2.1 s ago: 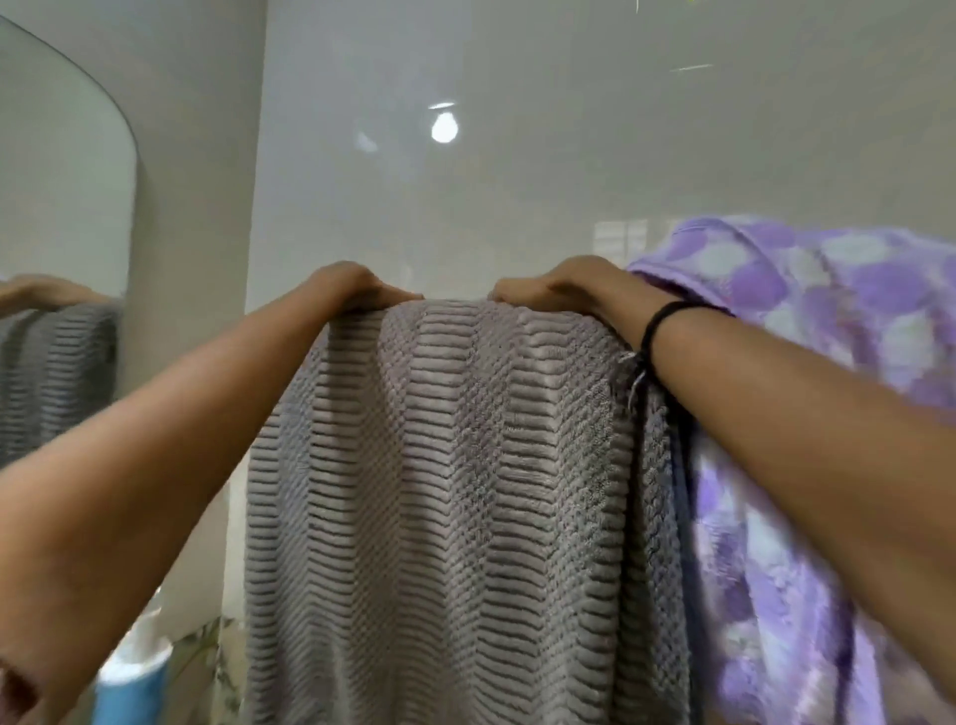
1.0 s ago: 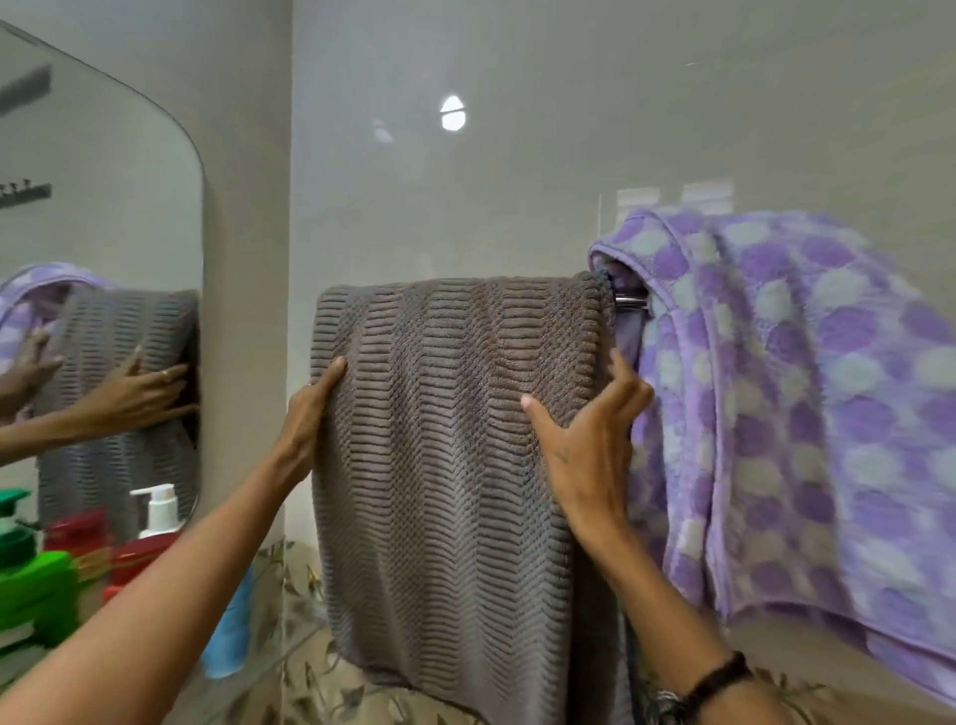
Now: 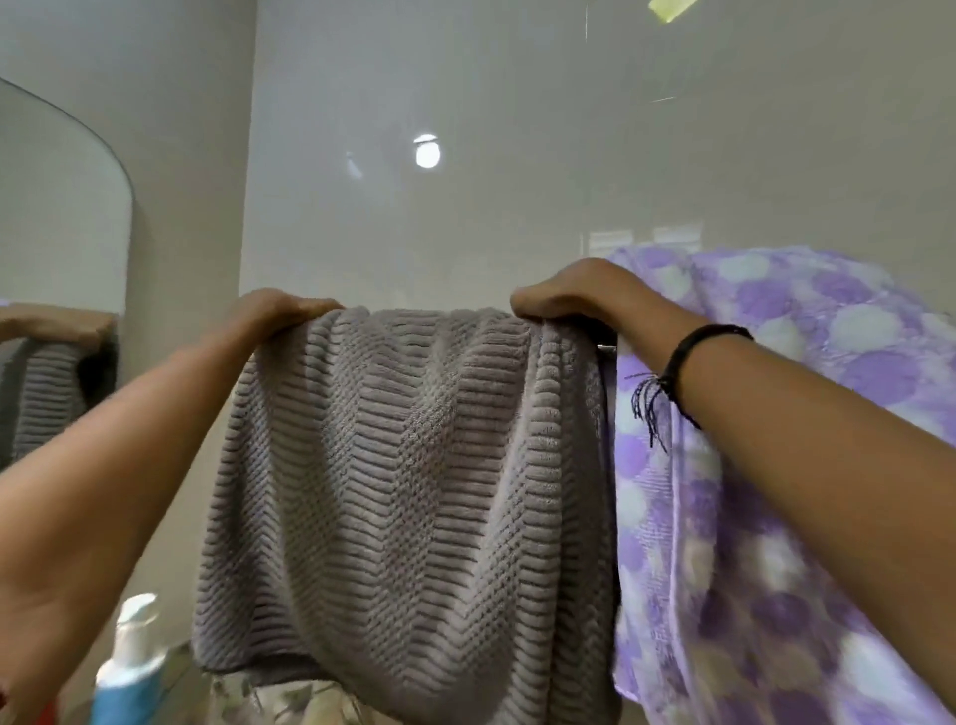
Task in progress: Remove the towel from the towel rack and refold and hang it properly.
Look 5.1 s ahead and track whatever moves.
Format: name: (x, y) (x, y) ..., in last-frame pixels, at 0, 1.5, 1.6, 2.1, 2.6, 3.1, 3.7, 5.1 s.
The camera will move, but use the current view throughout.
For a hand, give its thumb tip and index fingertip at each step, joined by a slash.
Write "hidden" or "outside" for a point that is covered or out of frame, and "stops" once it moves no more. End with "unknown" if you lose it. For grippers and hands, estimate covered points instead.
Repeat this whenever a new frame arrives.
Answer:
grey ribbed towel: (418, 501) (415, 529) (412, 533) (417, 545) (403, 515) stops
purple and white dotted towel: (762, 516) (762, 516) (762, 516) (762, 516) (762, 516) (762, 516) (772, 528) (699, 653)
left hand: (350, 307)/(323, 309) (391, 320)/(403, 338) (390, 308)/(383, 338) (388, 350)/(374, 316) (376, 720)/(388, 600) (535, 532)/(526, 540) (821, 308)/(765, 274) (622, 359)/(611, 345)
right hand: (527, 311)/(544, 331) (437, 314)/(445, 316) (445, 304)/(485, 324) (428, 372)/(463, 306) (458, 664)/(456, 557) (561, 540)/(554, 511) (845, 429)/(920, 353) (796, 397)/(813, 355)

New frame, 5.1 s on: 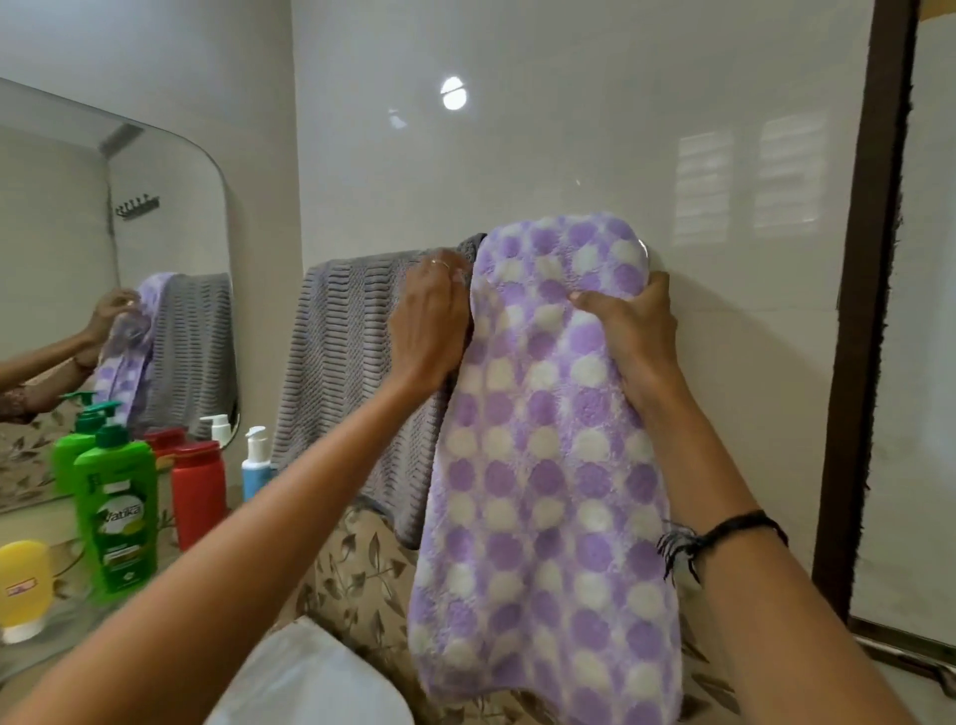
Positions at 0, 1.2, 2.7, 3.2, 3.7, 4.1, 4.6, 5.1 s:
purple and white dotted towel: (545, 463) (497, 426) (573, 646) (524, 695) (568, 661) (534, 665) outside outside
left hand: (455, 272)/(462, 264) (476, 256)/(470, 266) (482, 626)/(500, 572) (530, 478)/(507, 451) (523, 441)/(483, 424) (512, 464)/(485, 440) (563, 702)/(568, 587) (588, 679)/(577, 668)
right hand: (572, 291)/(625, 262) (521, 318)/(592, 300) (674, 535)/(652, 563) unknown

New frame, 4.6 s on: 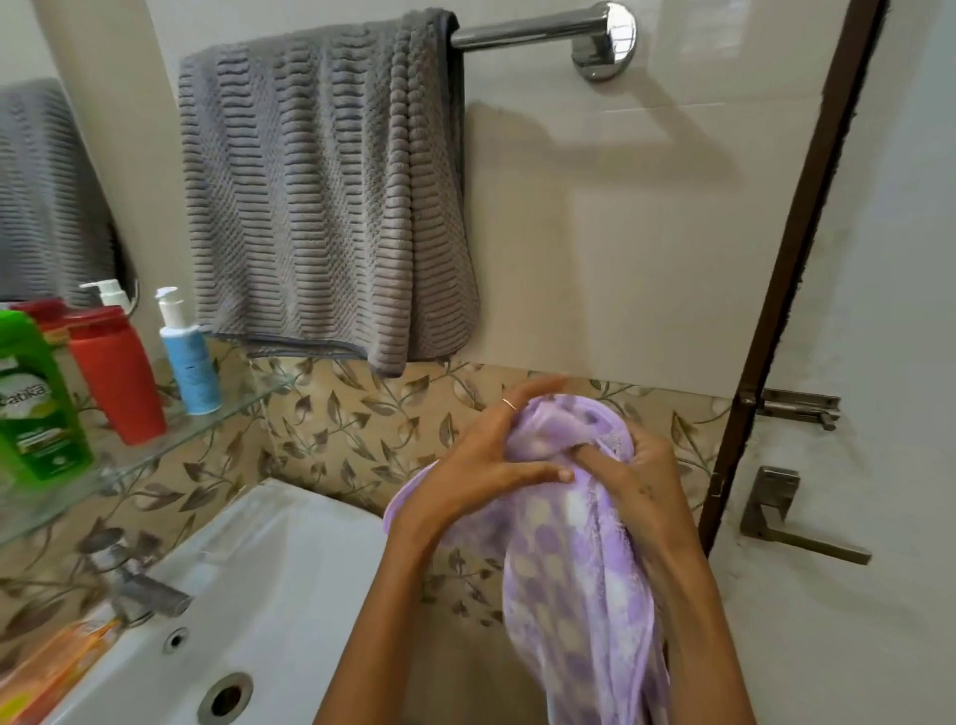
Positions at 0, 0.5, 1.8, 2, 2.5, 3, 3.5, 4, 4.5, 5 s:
purple and white dotted towel: (575, 553) (609, 583) (559, 619) (539, 615) (534, 613) (547, 617) (570, 637) (577, 664) (601, 652) (605, 658)
left hand: (576, 471)/(572, 383) (594, 451)/(583, 446) (545, 503)/(559, 509) (533, 497)/(541, 502) (514, 498)/(515, 498) (520, 494)/(536, 491) (582, 534)/(596, 540) (573, 530)/(596, 521) (481, 588)/(447, 603) (434, 585)/(414, 556)
right hand: (561, 438)/(559, 416) (629, 457)/(625, 429) (622, 507)/(610, 513) (587, 554)/(589, 500) (607, 505)/(580, 487) (616, 510)/(607, 516) (594, 493)/(585, 500) (585, 534)/(584, 515) (663, 531)/(660, 505) (628, 538)/(621, 514)

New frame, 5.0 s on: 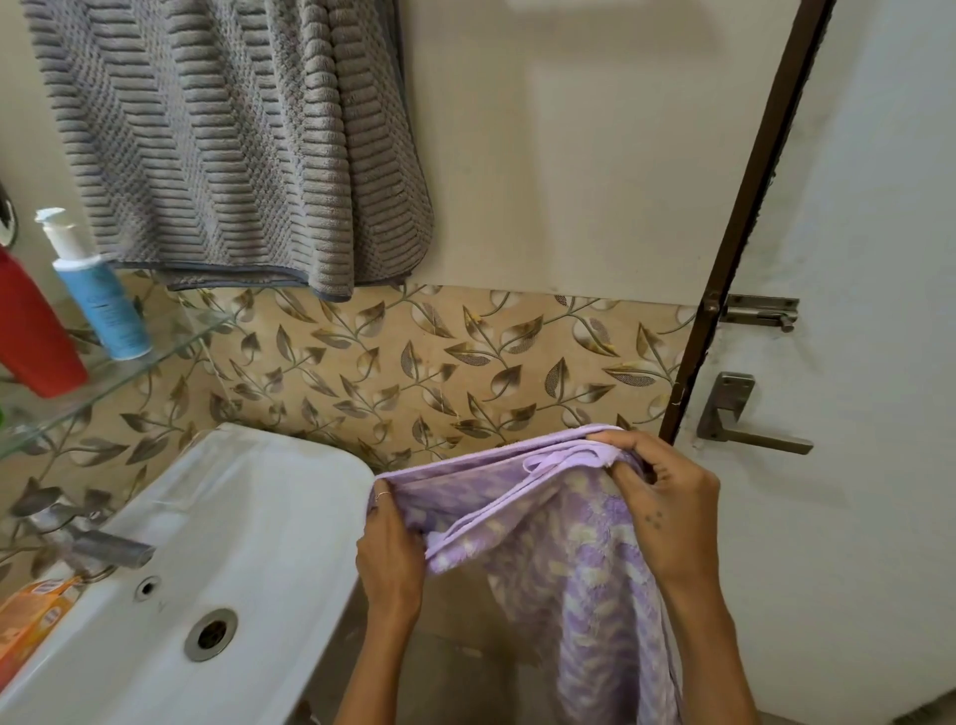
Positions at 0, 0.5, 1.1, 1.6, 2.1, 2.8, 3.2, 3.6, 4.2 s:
purple and white dotted towel: (575, 561) (565, 563) (588, 546) (610, 550) (576, 560) (536, 457) (473, 270) (456, 236) (505, 128)
left hand: (407, 512)/(384, 487) (400, 505)/(396, 499) (413, 475)/(409, 500) (460, 508)/(462, 517) (457, 466)/(461, 485) (351, 330)/(343, 323) (182, 103)/(131, 49) (181, 119)/(124, 112) (313, 30)/outside
right hand: (597, 450)/(590, 428) (624, 441)/(620, 419) (654, 430)/(660, 400) (657, 423)/(668, 389) (624, 433)/(627, 401) (711, 318)/(700, 300) (730, 125)/(696, 142) (561, 52)/outside outside

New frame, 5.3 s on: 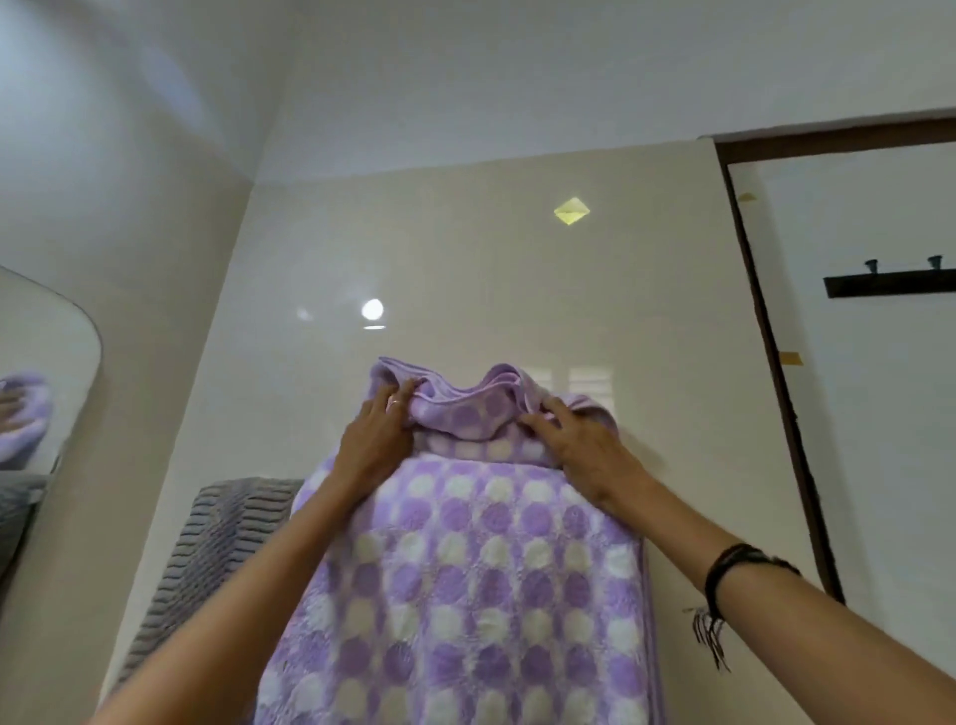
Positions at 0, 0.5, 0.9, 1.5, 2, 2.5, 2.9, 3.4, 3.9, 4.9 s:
purple and white dotted towel: (471, 568) (461, 645) (461, 622) (456, 643) (453, 697) outside (483, 664) (455, 655) (464, 655) (481, 703)
left hand: (407, 432)/(411, 382) (429, 464)/(411, 477) (414, 483)/(407, 481) (416, 468)/(397, 474) (395, 462)/(389, 483) (324, 597)/(331, 581) (362, 412)/(370, 422) (376, 436)/(349, 433) (466, 456)/(450, 459) (444, 536)/(438, 481)
right hand: (564, 450)/(519, 415) (500, 470)/(525, 483) (533, 475)/(558, 492) (511, 480)/(549, 487) (546, 492)/(572, 466) (587, 638)/(629, 629) (607, 427)/(605, 434) (599, 468)/(616, 467) (501, 466)/(520, 483) (505, 525)/(522, 467)

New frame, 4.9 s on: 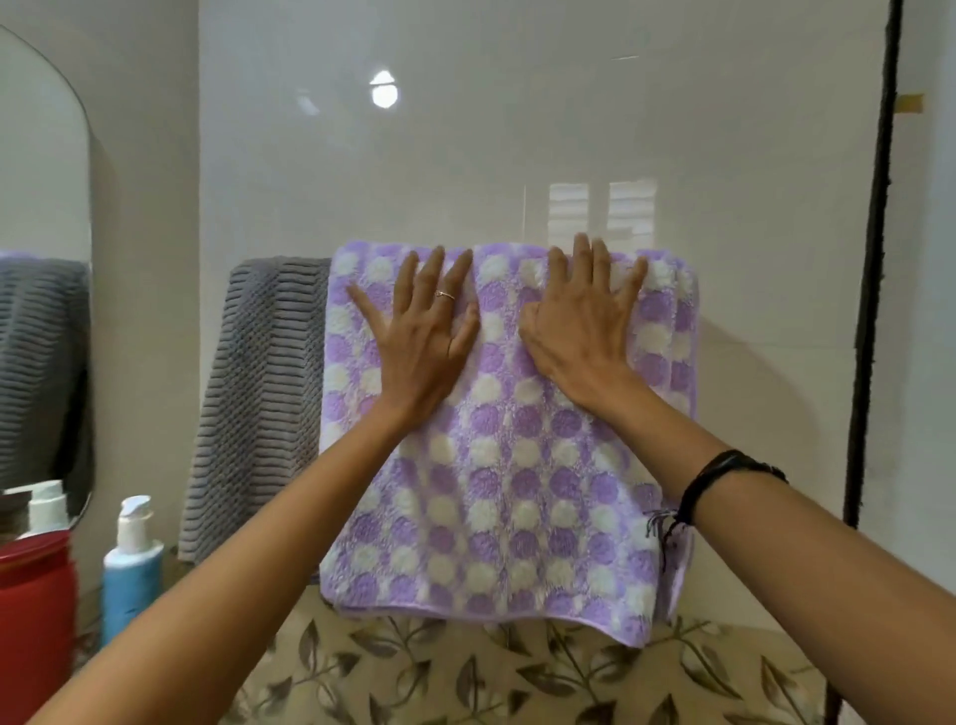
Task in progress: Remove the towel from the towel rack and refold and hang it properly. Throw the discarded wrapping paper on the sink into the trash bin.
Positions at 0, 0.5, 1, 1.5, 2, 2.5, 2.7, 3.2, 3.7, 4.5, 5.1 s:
purple and white dotted towel: (508, 441) (518, 414) (527, 404) (527, 404) (527, 404) hidden hidden hidden hidden hidden hidden
left hand: (473, 305)/(464, 255) (465, 479)/(440, 412) (404, 614)/(384, 532) (270, 722)/outside outside outside outside unknown
right hand: (534, 296)/(555, 239) (455, 447)/(468, 369) (403, 582)/(390, 500) (283, 724)/outside outside outside outside outside unknown

